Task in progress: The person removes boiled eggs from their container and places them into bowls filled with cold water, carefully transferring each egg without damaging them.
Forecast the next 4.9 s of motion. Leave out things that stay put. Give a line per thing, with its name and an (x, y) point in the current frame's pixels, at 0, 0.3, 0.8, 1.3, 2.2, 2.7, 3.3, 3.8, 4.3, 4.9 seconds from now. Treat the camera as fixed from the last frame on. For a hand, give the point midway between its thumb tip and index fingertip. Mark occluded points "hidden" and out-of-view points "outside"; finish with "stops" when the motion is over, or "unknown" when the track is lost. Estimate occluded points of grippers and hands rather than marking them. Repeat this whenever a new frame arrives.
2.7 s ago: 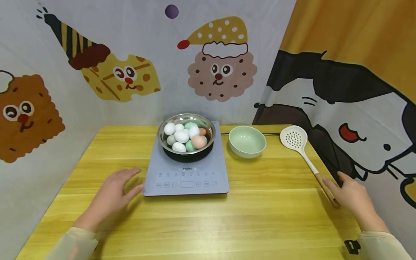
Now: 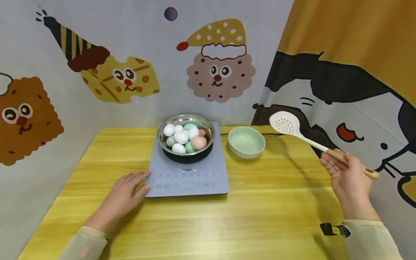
white slotted spoon with wooden handle: hidden (268, 128) (237, 130) (231, 128) (222, 131) (219, 135) (226, 135) (266, 135) (291, 147) (283, 146)
pinkish-beige egg: (199, 143) (199, 143) (199, 143) (194, 145) (184, 146) (180, 145) (187, 130) (224, 127) (251, 137) (245, 140)

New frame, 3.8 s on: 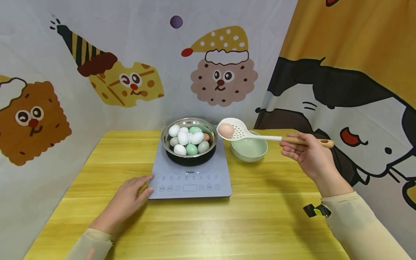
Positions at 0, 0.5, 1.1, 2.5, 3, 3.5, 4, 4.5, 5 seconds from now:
white slotted spoon with wooden handle: (268, 138) (293, 150) (285, 148) (275, 137) (228, 128) (227, 131) stops
pinkish-beige egg: (226, 130) (254, 140) (247, 142) (247, 147) stops
right hand: (293, 133) (321, 146) (309, 144) (284, 154) (245, 137) (243, 139) (243, 139) (244, 141) (245, 143)

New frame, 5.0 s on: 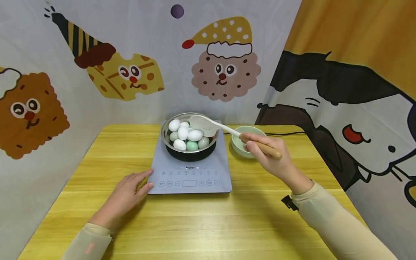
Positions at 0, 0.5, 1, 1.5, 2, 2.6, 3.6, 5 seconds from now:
white slotted spoon with wooden handle: (229, 130) (226, 133) (219, 135) (219, 136) (219, 137) (222, 143) (224, 149) (275, 148)
white egg: (195, 135) (189, 138) (182, 143) (181, 142) (178, 141) (184, 136) (187, 136) (241, 135)
right hand: (247, 140) (245, 144) (239, 143) (242, 133) (243, 131) (248, 137) (247, 150) (298, 148)

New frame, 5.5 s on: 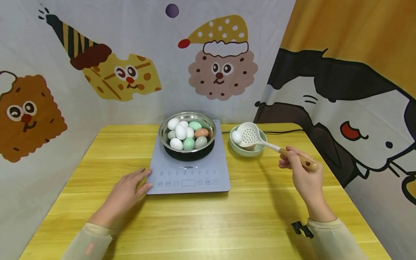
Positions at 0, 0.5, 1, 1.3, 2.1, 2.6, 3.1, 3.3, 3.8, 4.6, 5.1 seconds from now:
white slotted spoon with wooden handle: (271, 146) (272, 145) (272, 145) (273, 145) (235, 128) (211, 130) (212, 133) (210, 134) (209, 133) (204, 142) (214, 142)
white egg: (181, 132) (181, 132) (181, 132) (181, 132) (181, 132) (181, 132) (178, 134) (177, 134) (176, 133) (174, 142) (180, 137)
left hand: (151, 178) (151, 176) (159, 164) (158, 162) unknown
right hand: (290, 149) (289, 151) (291, 151) (292, 151) (257, 133) (225, 139) (227, 141) (226, 141) (225, 137) (220, 149) (238, 136)

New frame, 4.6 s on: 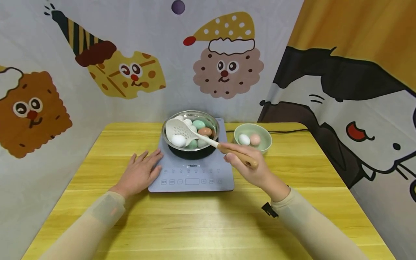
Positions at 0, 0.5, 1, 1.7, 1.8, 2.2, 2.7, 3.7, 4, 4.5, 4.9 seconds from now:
white slotted spoon with wooden handle: (209, 141) (218, 141) (260, 137) (294, 149) (291, 149) (284, 148) (283, 146) (286, 145) (277, 154) (252, 140) (216, 121)
white egg: (178, 140) (185, 136) (223, 128) (259, 137) (257, 137) (251, 142) stops
right hand: (225, 149) (243, 136) (288, 136) (321, 152) (318, 151) (307, 151) (302, 158) (311, 156) (308, 163) (278, 148) (228, 133)

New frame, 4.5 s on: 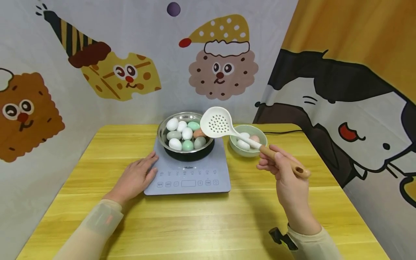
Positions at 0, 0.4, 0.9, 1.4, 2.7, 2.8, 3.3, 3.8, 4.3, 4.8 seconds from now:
white slotted spoon with wooden handle: (248, 141) (212, 122) (200, 123) (195, 134) (225, 139) (233, 140) (280, 146) (280, 146) (275, 144) (276, 142)
white egg: (172, 124) (172, 124) (172, 124) (167, 136) (185, 133) (195, 132) (243, 133) (247, 135) (239, 134) (239, 140)
right hand: (273, 148) (224, 135) (208, 134) (208, 147) (251, 137) (260, 137) (307, 147) (304, 148) (293, 147) (297, 147)

